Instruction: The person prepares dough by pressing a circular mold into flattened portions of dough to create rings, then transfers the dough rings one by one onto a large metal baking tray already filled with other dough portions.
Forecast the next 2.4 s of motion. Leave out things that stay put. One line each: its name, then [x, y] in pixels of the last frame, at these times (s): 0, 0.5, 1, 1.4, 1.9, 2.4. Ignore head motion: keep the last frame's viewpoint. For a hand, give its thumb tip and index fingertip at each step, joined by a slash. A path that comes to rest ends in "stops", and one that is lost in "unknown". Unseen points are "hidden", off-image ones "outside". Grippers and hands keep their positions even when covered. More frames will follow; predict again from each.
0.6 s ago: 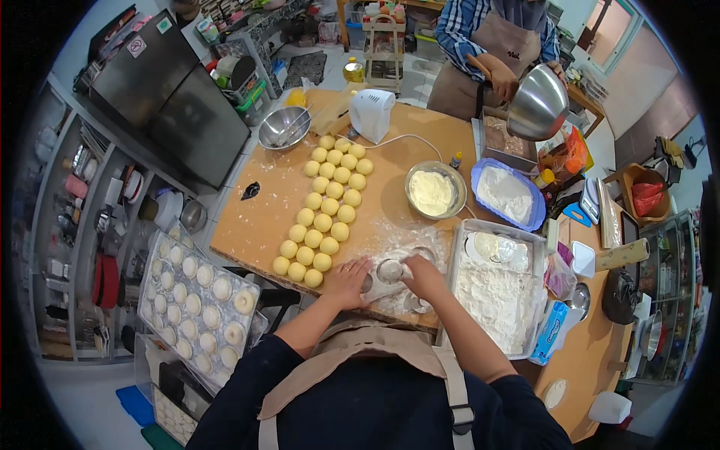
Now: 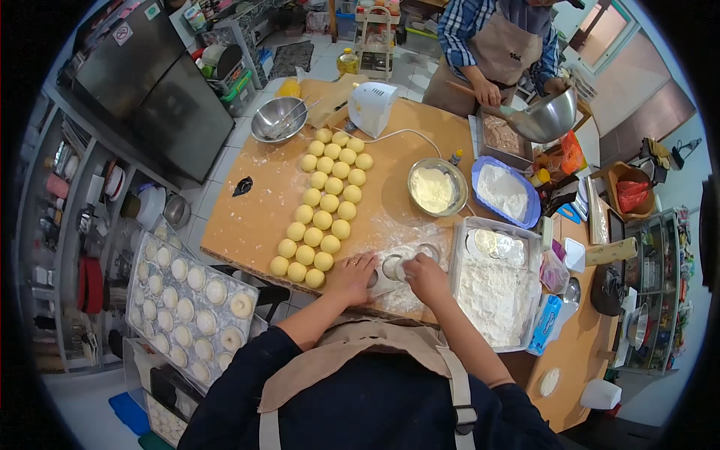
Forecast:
round metal ring cutter: [394, 268] [393, 268] [393, 270] [411, 256] [393, 269] [394, 270]
right hand: [410, 277]/[406, 268] [399, 270]/[394, 266] [399, 274]/[395, 270] [413, 265]/[410, 252] [399, 273]/[395, 270] [399, 272]/[395, 272]

